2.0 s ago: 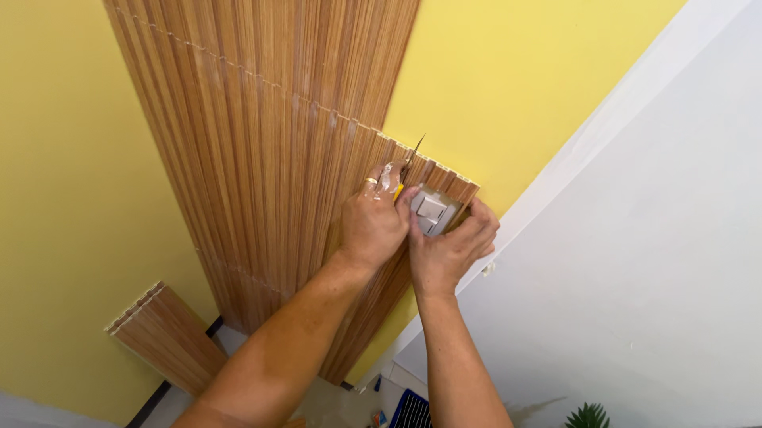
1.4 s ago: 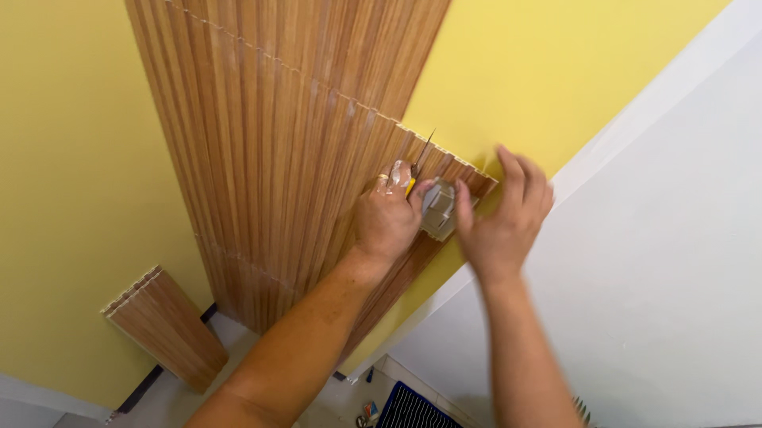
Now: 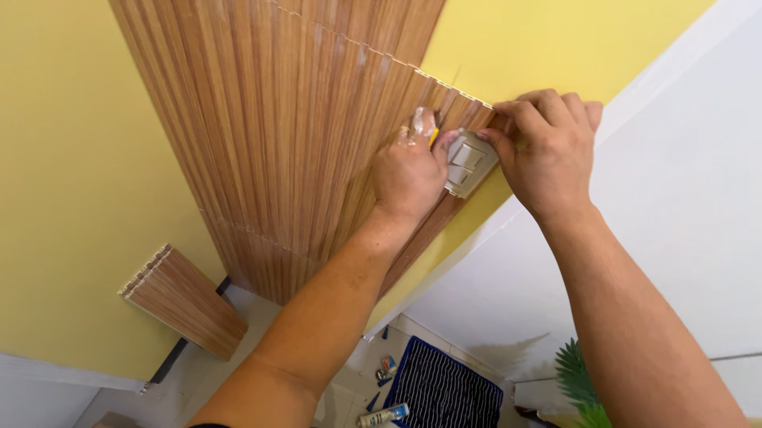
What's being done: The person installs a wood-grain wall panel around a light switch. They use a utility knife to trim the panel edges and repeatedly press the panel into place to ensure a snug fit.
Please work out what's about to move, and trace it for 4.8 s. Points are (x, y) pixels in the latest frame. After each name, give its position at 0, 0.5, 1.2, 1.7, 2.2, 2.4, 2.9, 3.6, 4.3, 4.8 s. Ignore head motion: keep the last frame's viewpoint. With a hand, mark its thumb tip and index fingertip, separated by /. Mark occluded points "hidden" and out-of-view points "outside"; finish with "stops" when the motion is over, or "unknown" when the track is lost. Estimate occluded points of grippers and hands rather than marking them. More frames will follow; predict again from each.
yellow utility knife: (433, 134) (433, 139) (429, 134) (405, 162) (393, 183) (394, 186) (400, 187) (400, 215) (409, 220) (413, 221)
wood-grain wall panel with switch cutout: (423, 228) (425, 229) (419, 224) (419, 223) (422, 211) (423, 212) (423, 215) stops
left hand: (454, 132)/(431, 113) (460, 140)/(427, 114) (461, 140)/(425, 109) (431, 164)/(405, 135) (420, 184)/(399, 161) (424, 187)/(400, 166) (426, 188)/(406, 166) (408, 218)/(394, 211) (416, 224)/(401, 218) (421, 225)/(405, 220)
right hand: (485, 134)/(502, 116) (465, 202)/(492, 207) (458, 207)/(466, 210) stops

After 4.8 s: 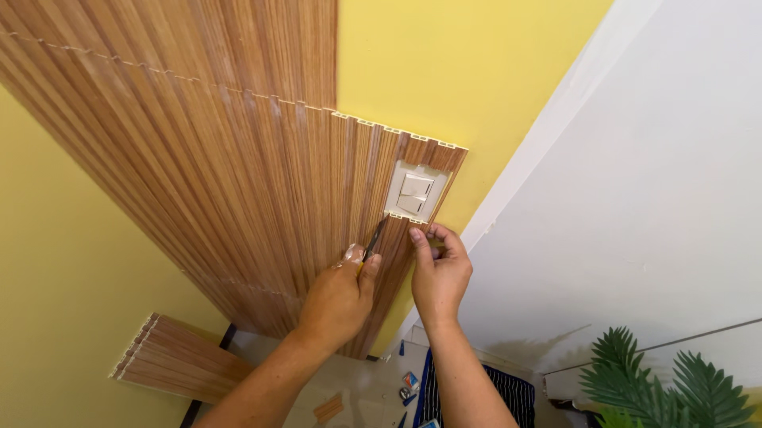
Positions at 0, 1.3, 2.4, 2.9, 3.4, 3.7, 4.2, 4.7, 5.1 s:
yellow utility knife: (368, 252) hidden (394, 255) hidden hidden hidden hidden hidden hidden
wood-grain wall panel with switch cutout: (385, 243) (370, 242) (366, 239) (363, 245) stops
left hand: (374, 256)/(362, 250) (400, 266)/(390, 264) (403, 264)/(386, 270) (399, 284)/(398, 287) (405, 259)/(400, 276) (403, 261)/(397, 270) (404, 274)/(402, 277) (405, 272)/(401, 271) (403, 264)/(396, 259)
right hand: (415, 232)/(423, 229) (410, 241)/(417, 238) (400, 239)/(401, 236) (404, 238)/(407, 238) (405, 241)/(409, 237) (402, 242)/(408, 233) stops

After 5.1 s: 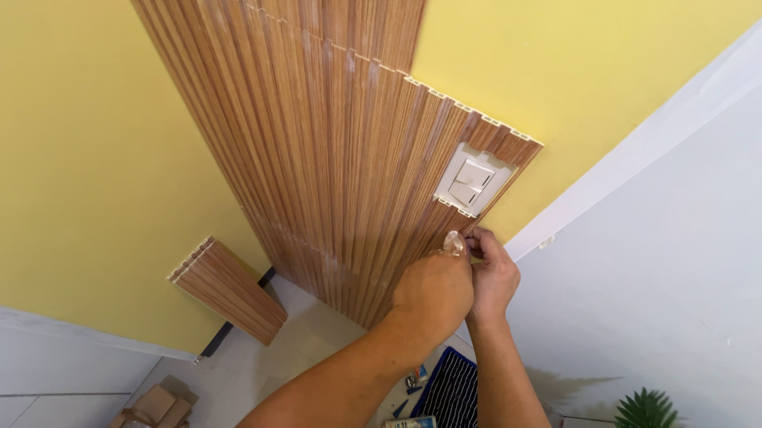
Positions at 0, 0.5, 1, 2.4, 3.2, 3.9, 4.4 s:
yellow utility knife: hidden hidden hidden (423, 126) (435, 142) (426, 139) (419, 148)
wood-grain wall panel with switch cutout: (418, 232) (414, 231) (417, 228) (426, 251) (403, 240) stops
left hand: (458, 264)/(450, 257) (455, 274)/(450, 272) (454, 265)/(451, 262) (461, 143)/(419, 84) (456, 159)/(440, 101) (455, 158)/(429, 100) (445, 160)/(418, 110)
right hand: (457, 243)/(469, 234) (455, 243)/(468, 235) (454, 241)/(464, 233) (508, 177)/(548, 148) (511, 167)/(544, 156) (477, 154)/(495, 135) (472, 151)/(496, 136)

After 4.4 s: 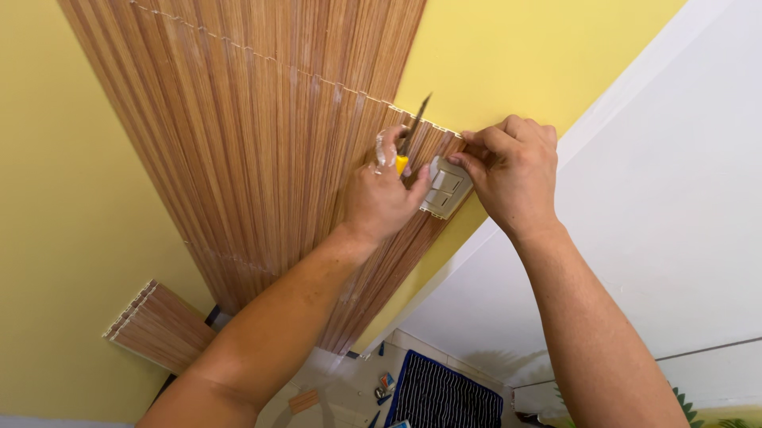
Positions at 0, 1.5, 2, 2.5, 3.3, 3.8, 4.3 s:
yellow utility knife: (402, 159) (396, 167) (401, 164) (402, 164) (402, 169) (367, 177) (387, 175)
wood-grain wall panel with switch cutout: (402, 241) (419, 247) (412, 245) (406, 241) (406, 242) (396, 236) (404, 237)
left hand: (425, 168)/(399, 128) (425, 170)/(387, 135) (423, 167)/(391, 133) (422, 168)/(394, 133) (422, 169)/(398, 142) (410, 175)/(360, 148) (424, 172)/(371, 134)
right hand: (451, 158)/(469, 145) (469, 168)/(473, 135) (483, 172)/(469, 140) (477, 177)/(470, 138) (475, 172)/(474, 136) stops

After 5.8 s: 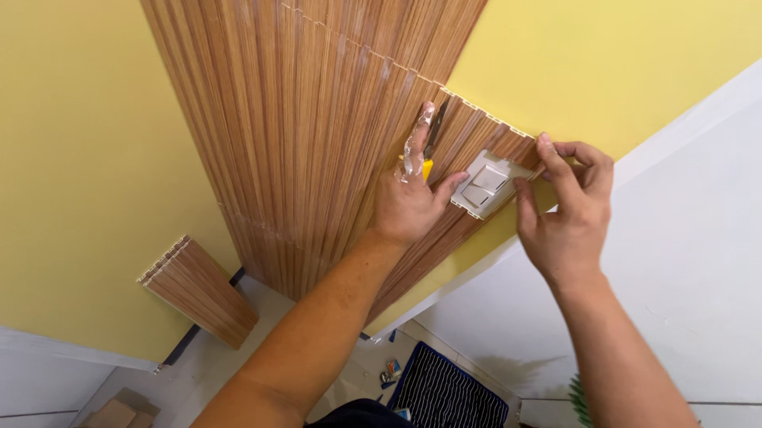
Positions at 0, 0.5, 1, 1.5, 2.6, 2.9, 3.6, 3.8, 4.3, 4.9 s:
yellow utility knife: (426, 165) (427, 169) (431, 165) (427, 165) (429, 174) (441, 186) (454, 182) stops
wood-grain wall panel with switch cutout: (432, 237) (435, 234) (438, 235) (442, 241) (449, 237) (458, 249) (460, 251) (463, 252) (465, 252) (467, 244)
left hand: (468, 179)/(423, 113) (468, 179)/(427, 113) (468, 181)/(424, 111) (458, 179)/(419, 113) (457, 178)/(419, 116) (449, 191)/(431, 169) (454, 195)/(439, 196) (455, 196)/(443, 211) (456, 192)/(441, 194) (457, 190)/(441, 206)
right hand: (521, 179)/(538, 142) (517, 177)/(538, 142) (521, 163)/(541, 143) (516, 172)/(537, 141) (519, 164)/(536, 139) (521, 155)/(537, 137) (521, 153)/(537, 137) (519, 153)/(536, 138) (514, 154)/(534, 140) (511, 153)/(532, 139)

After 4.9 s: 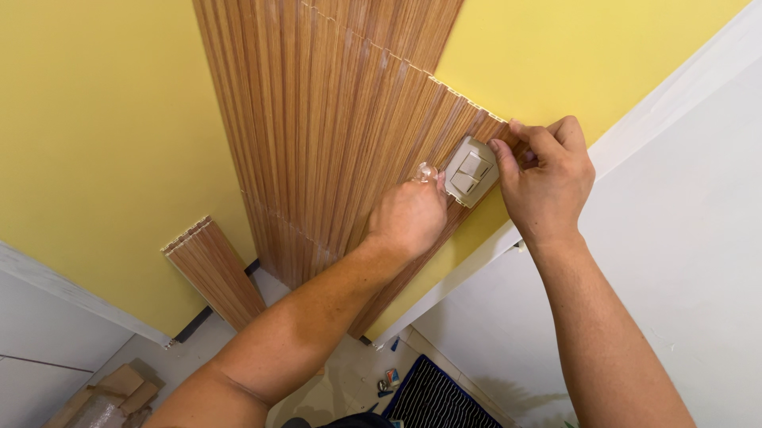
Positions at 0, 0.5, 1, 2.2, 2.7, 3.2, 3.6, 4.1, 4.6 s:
wood-grain wall panel with switch cutout: (445, 228) (452, 218) (452, 214) (448, 209) (443, 210) (442, 209) (440, 207) (437, 207) (433, 207)
left hand: (443, 178)/(430, 195) (438, 184)/(430, 188) (438, 186)/(430, 186) (435, 188)/(427, 185) (433, 191)/(424, 177) (433, 194)/(422, 178) (432, 196)/(421, 183) (428, 202)/(419, 188) (423, 207)/(414, 196)
right hand: (494, 143)/(513, 130) (488, 137)/(512, 138) (487, 138)/(511, 139) (482, 133)/(510, 141) (480, 135)/(507, 139) (481, 134)/(508, 138) (481, 133)/(510, 138) (479, 132)/(509, 136) (476, 128)/(507, 131)

